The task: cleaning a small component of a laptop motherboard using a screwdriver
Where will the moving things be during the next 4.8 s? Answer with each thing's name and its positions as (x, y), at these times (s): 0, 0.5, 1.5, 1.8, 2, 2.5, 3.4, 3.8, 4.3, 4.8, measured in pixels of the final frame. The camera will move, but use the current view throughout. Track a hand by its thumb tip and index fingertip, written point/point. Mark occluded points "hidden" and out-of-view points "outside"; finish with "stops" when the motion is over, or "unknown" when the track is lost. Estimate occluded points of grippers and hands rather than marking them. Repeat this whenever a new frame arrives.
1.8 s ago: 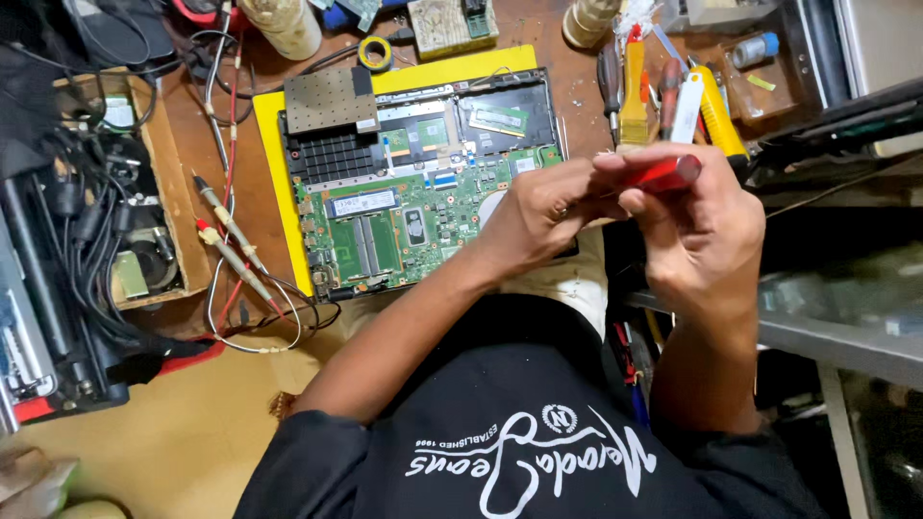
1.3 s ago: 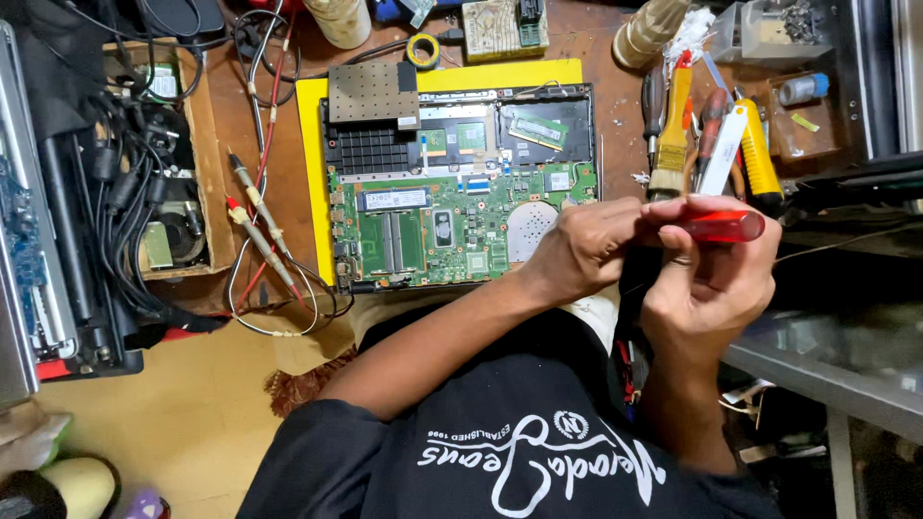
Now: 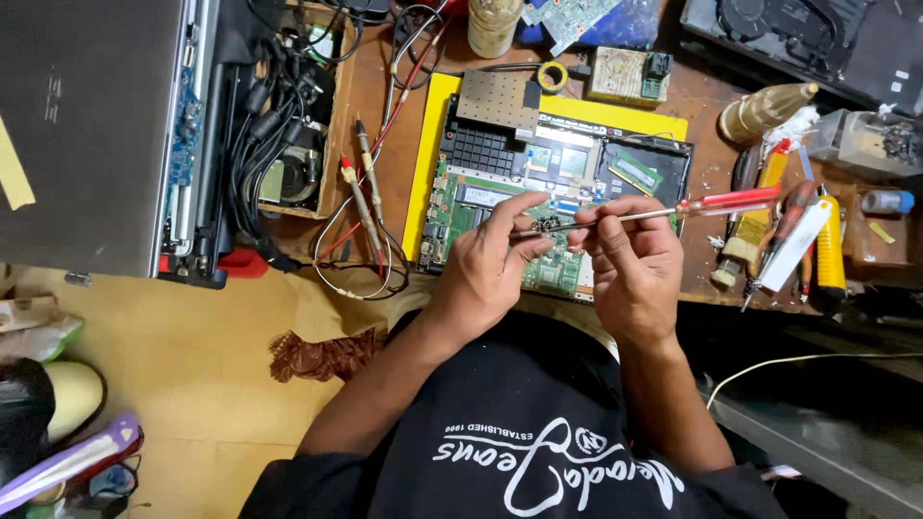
red-handled screwdriver: (666, 212) (659, 211) (654, 211) (650, 214) (650, 213) (649, 220) (626, 228) (606, 221) (577, 218) (557, 218)
small metal cluster of screws: (548, 225) (548, 220) (540, 235) (536, 238) (535, 236) (531, 236) (517, 244) (494, 247) (450, 246) (439, 249)
left hand: (538, 238)/(539, 192) (539, 235)/(533, 207) (530, 247)/(527, 221) (529, 251)/(527, 224) (532, 246)/(526, 228) (507, 239)/(528, 224) (502, 246)/(516, 253) (473, 248)/(478, 247) (397, 252)/(417, 252) (386, 253)/(410, 257)
right hand: (607, 217)/(609, 209) (606, 216)/(606, 208) (596, 222)/(599, 214) (595, 225)/(596, 217) (590, 224)/(593, 217) (582, 227)/(584, 224) (553, 235)/(555, 242) (535, 234)/(534, 236) (520, 225)/(515, 220) (503, 224)/(500, 224)

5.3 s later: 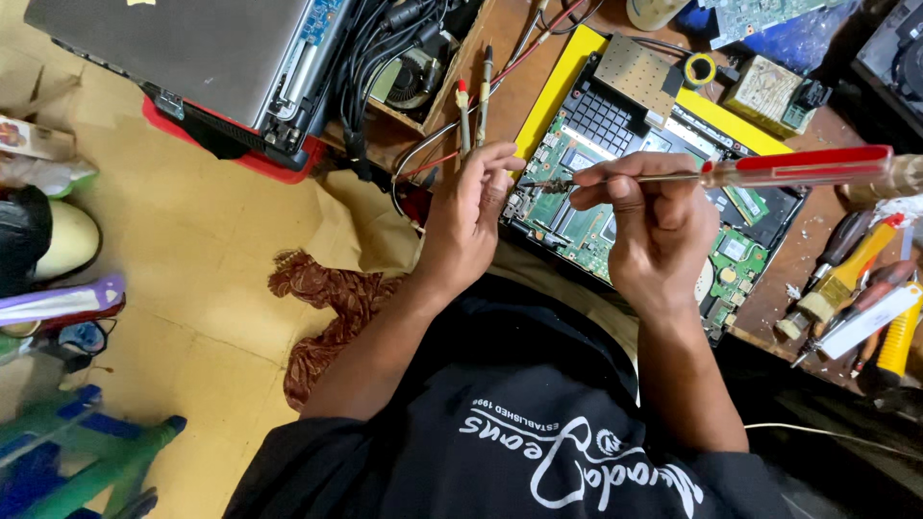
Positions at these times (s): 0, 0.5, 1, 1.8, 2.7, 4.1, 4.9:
red-handled screwdriver: (701, 176) (622, 157) (617, 158) (578, 168) (574, 143) (558, 151) (732, 180)
small metal cluster of screws: (555, 186) (531, 190) (529, 188) hidden hidden hidden (575, 213)
left hand: (496, 173)/(515, 153) (504, 184)/(519, 175) (510, 190)/(525, 181) (530, 185)/(535, 175) (539, 165)/(555, 170) (539, 171)/(548, 176) (534, 222)/(584, 197)
right hand: (619, 172)/(613, 174) (564, 171)/(546, 182) (558, 171)/(543, 179) (522, 189)/(548, 182) (545, 172)/(565, 84) (537, 160)/(533, 148) (715, 178)/(709, 163)

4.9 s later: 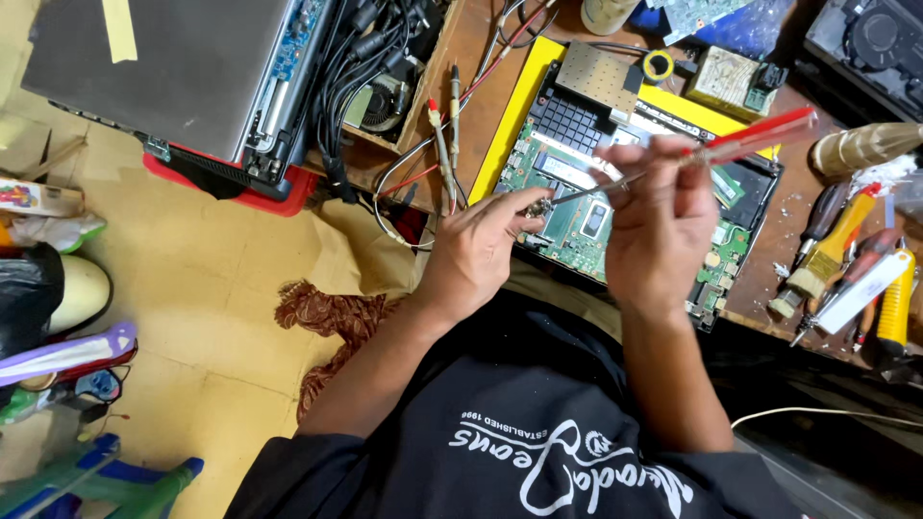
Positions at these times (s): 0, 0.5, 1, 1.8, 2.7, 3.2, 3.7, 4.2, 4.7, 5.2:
red-handled screwdriver: (678, 161) (671, 192) (668, 192) (679, 194) (677, 196) (673, 196) (671, 193) (673, 194) (652, 174) (618, 168)
small metal cluster of screws: (538, 209) (548, 209) (547, 210) (551, 213) (548, 219) (548, 217) (557, 209) (554, 206) (505, 181) (496, 194)
left hand: (504, 223)/(545, 193) (544, 220)/(559, 188) (544, 219)/(548, 184) (537, 216)/(547, 208) (530, 216)/(540, 210) (531, 216)/(536, 219) (502, 193)/(516, 216) (507, 200)/(516, 209) (460, 187)/(471, 188) (446, 189)/(459, 167)
right hand: (662, 161)/(654, 148) (621, 192)/(615, 184) (621, 191)/(616, 185) (618, 197)/(615, 195) (610, 203)/(608, 200) (609, 201)/(607, 199) (632, 191)/(627, 191) (633, 188)/(628, 187) (585, 169)/(583, 167) (543, 176)/(542, 181)

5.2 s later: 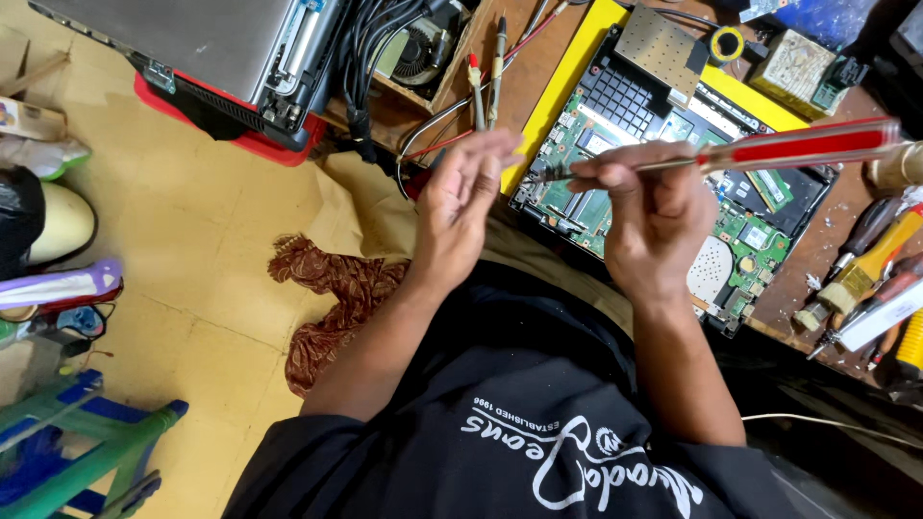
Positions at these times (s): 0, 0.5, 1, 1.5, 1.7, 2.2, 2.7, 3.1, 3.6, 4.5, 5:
red-handled screwdriver: (704, 160) (614, 166) (588, 145) (577, 153) (571, 149) (578, 153) (571, 156) (665, 144) (743, 184) (729, 197) (731, 201)
small metal cluster of screws: (554, 173) (529, 180) hidden hidden hidden hidden hidden hidden (603, 185) (614, 192) (617, 201)
left hand: (495, 161)/(511, 137) (507, 172)/(524, 151) (546, 175)/(543, 176) (557, 182)/(554, 155) (545, 170)/(553, 171) (547, 172)/(560, 166) (533, 179)/(555, 184) (578, 192)/(589, 145) (584, 196)/(599, 187) (593, 195)/(603, 180) (607, 212)/(608, 186)
right hand: (612, 159)/(609, 164) (546, 172)/(544, 180) (518, 189)/(547, 142) (534, 177)/(604, 139) (552, 167)/(573, 125) (532, 175)/(585, 133) (543, 172)/(561, 147) (666, 135)/(688, 108) (725, 177)/(723, 143) (683, 190)/(679, 175) (681, 195)/(678, 184)

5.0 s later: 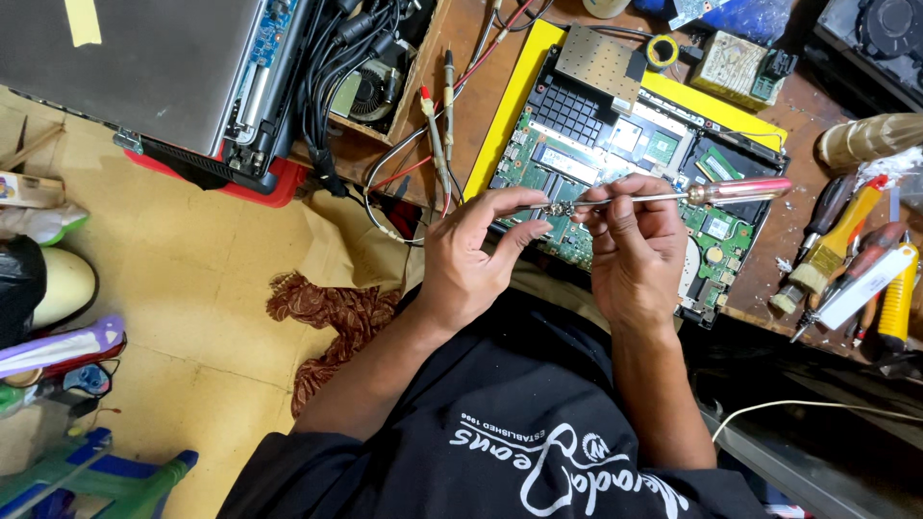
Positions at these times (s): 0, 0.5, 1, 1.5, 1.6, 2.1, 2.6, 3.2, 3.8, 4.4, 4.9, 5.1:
left hand: (546, 220)/(542, 196) (550, 225)/(544, 197) (559, 229)/(554, 199) (559, 228)/(548, 192) (560, 231)/(550, 191) (559, 225)/(558, 214) (543, 210)/(552, 206) (536, 219)/(551, 194) (538, 227)/(546, 196) (546, 220)/(543, 189) (553, 222)/(552, 196) (555, 221)/(554, 197)

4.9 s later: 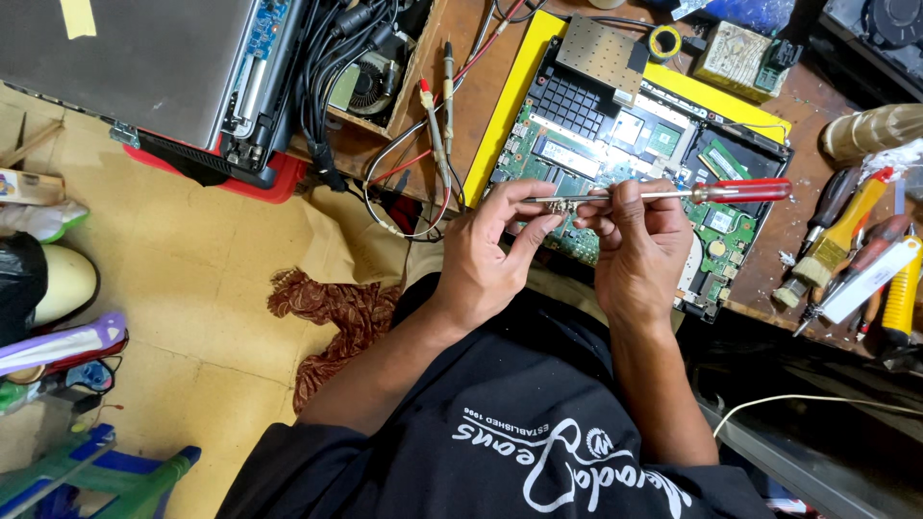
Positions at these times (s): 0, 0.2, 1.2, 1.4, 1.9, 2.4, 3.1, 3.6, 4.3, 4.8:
left hand: (553, 215)/(553, 189) (555, 214)/(554, 190) (554, 208)/(555, 184) (556, 209)/(557, 185) (573, 216)/(558, 187) (542, 194)/(565, 193) (547, 198)/(554, 206) (547, 200)/(553, 206) (561, 219)/(561, 203) (542, 218)/(563, 209)
right hand: (628, 185)/(617, 191) (629, 185)/(618, 195) (629, 186)/(624, 207) (630, 186)/(625, 206) (626, 189)/(622, 212) (628, 187)/(622, 214) (630, 186)/(624, 213) (627, 186)/(621, 211) (634, 187)/(617, 199) (632, 194)/(614, 204)

